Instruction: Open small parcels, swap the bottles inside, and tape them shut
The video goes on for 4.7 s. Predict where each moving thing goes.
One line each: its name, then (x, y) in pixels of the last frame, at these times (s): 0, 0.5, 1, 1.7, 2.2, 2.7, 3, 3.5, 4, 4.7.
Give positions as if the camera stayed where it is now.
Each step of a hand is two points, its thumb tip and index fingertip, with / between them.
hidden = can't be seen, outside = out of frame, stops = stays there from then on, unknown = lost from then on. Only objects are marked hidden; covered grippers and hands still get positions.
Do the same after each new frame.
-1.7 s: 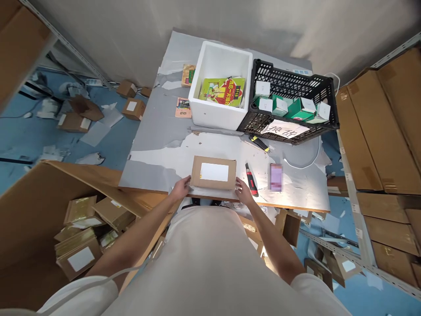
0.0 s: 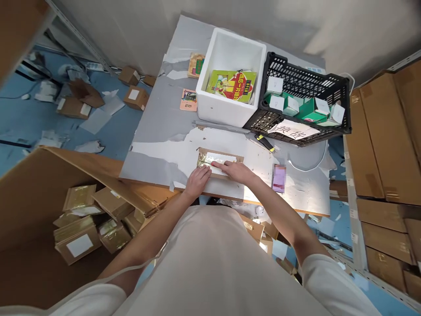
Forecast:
red and black utility knife: (224, 166) (221, 165) (250, 170) (253, 181) (249, 181) (245, 194) (251, 196) (237, 165) (236, 194) (247, 161)
left hand: (210, 178)/(214, 171) (209, 175)/(214, 170) (210, 176)/(213, 171) (219, 178)/(221, 152) (220, 176)/(221, 151) (220, 175)/(221, 150) (221, 175)/(220, 150) (206, 169)/(208, 160) (213, 149)/(215, 136) (196, 167)/(192, 163)
right hand: (227, 170)/(215, 161) (225, 168)/(210, 161) (252, 174)/(234, 167) (254, 186)/(254, 172) (250, 185)/(248, 171) (245, 195)/(242, 181) (248, 203)/(252, 191) (234, 164)/(235, 162) (238, 186)/(234, 186) (249, 158)/(247, 158)

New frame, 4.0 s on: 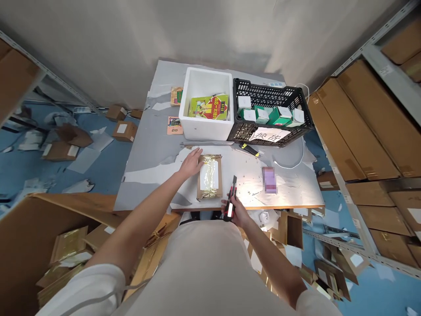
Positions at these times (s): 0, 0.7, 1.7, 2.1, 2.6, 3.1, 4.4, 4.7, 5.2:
red and black utility knife: (230, 201) (235, 169) (233, 180) (229, 178) (238, 192) (233, 183) (238, 185) (235, 169) (209, 171)
left hand: (202, 164)/(202, 153) (189, 184)/(185, 182) (209, 188)/(201, 166) (209, 188)/(202, 165) (210, 189)/(202, 165) (193, 191)/(188, 180) (190, 189)/(191, 188) (193, 174)/(191, 176) (199, 186)/(205, 180)
right hand: (230, 193)/(228, 195) (235, 166)/(234, 167) (236, 190)/(231, 174) (234, 191)/(230, 174) (240, 199)/(238, 184) (227, 186)/(229, 179) (230, 187)/(234, 190) (229, 170)/(233, 174) (217, 176)/(205, 168)

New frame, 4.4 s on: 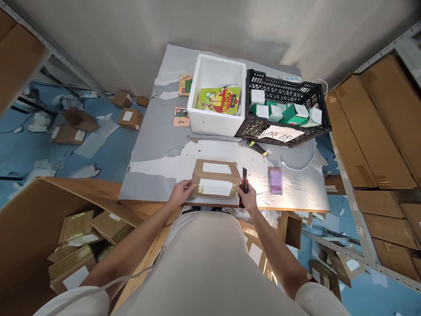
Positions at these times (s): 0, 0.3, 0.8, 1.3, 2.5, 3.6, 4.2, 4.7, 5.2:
small brown cardboard parcel: (216, 179) (216, 170) (216, 170) (215, 168) (219, 169) (219, 170) (219, 168) (217, 167) (214, 171)
red and black utility knife: (244, 184) (243, 167) (215, 167) (214, 169) (252, 186) (251, 186) (249, 189) (262, 204) (226, 184)
left hand: (195, 184)/(195, 183) (199, 169)/(197, 171) (204, 181)/(211, 176) (205, 181)/(211, 176) (216, 183)/(213, 158) (217, 183)/(213, 157) (217, 183)/(214, 157) (219, 180)/(212, 156) (202, 170)/(203, 164)
right hand: (236, 186)/(239, 188) (236, 168)/(240, 173) (224, 173)/(211, 165) (217, 173)/(203, 167) (251, 185)/(250, 174) (248, 182)/(246, 171) (248, 188)/(244, 179) (261, 213)/(264, 202) (225, 180)/(228, 178)

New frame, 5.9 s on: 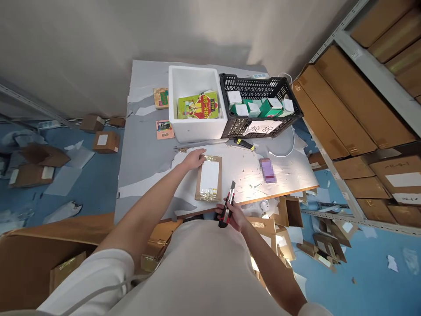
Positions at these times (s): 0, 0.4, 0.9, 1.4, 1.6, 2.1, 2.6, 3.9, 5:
small brown cardboard parcel: (209, 178) (209, 174) (211, 174) (210, 172) (209, 173) (211, 174) (212, 174) (209, 173) (209, 167)
red and black utility knife: (227, 206) (240, 179) (241, 182) (238, 176) (236, 177) (237, 183) (234, 182) hidden hidden
left hand: (205, 159)/(207, 153) (191, 172)/(187, 171) (207, 185)/(202, 163) (211, 186)/(202, 162) (211, 186)/(203, 163) (213, 187)/(204, 163) (212, 186)/(203, 163) (208, 188)/(210, 179) (197, 191)/(192, 161)
right hand: (226, 201)/(225, 200) (237, 177)/(238, 176) (240, 184)/(239, 171) (239, 180)/(236, 168) (238, 180)/(234, 168) (238, 186)/(234, 173) (238, 192)/(234, 177) (217, 169)/(211, 164) (221, 180)/(214, 170)

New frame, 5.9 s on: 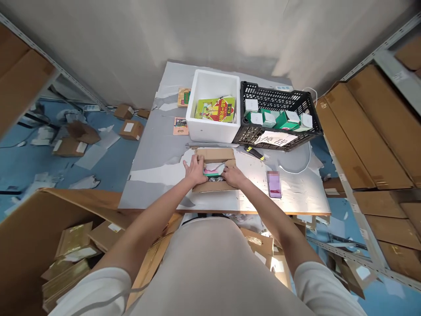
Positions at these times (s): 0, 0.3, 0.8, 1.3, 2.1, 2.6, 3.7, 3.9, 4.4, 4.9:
small brown cardboard parcel: (214, 170) (214, 172) (215, 174) (214, 174) (213, 174) (212, 160) stops
green and white bottle carton: (214, 169) (214, 169) (214, 169) (211, 171) (206, 173) (242, 176) (215, 198) stops
left hand: (210, 177)/(205, 157) (189, 177)/(198, 160) (200, 191)/(200, 160) (200, 193)/(200, 161) (200, 191)/(198, 162) (199, 175)/(198, 149) (217, 213)/(214, 182) (216, 212)/(213, 182) (214, 202)/(207, 182) (203, 198)/(213, 188)
right hand: (223, 177)/(223, 177) (235, 181)/(235, 178) (238, 180)/(231, 178) (208, 179)/(207, 176) (211, 180)/(207, 172) (250, 192)/(259, 182) (216, 206)/(215, 195) (217, 205)/(212, 195) (225, 202)/(214, 194) (225, 201)/(220, 202)

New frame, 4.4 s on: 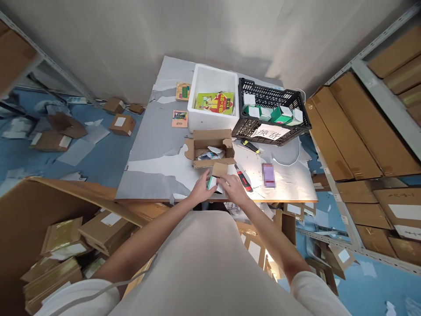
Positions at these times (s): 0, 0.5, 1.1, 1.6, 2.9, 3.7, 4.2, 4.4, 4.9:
cream bottle with light blue cap: hidden (216, 185) (213, 187) (216, 180) (228, 148) (227, 159) (232, 159) (233, 173) (217, 184)
left hand: (215, 187)/(208, 169) (205, 183)/(214, 174) (213, 196)/(214, 176) (213, 193)/(214, 174) (208, 171)/(216, 164) (204, 175)/(216, 172) (211, 188)/(208, 166) (214, 202)/(217, 174) (216, 195)/(215, 176)
right hand: (225, 186)/(216, 179) (226, 185)/(221, 187) (217, 186)/(213, 186) (229, 182)/(224, 174) (257, 129)/(246, 123) (249, 145)/(246, 128) (249, 166)/(249, 144) (247, 182)/(247, 162) (221, 198)/(216, 181)

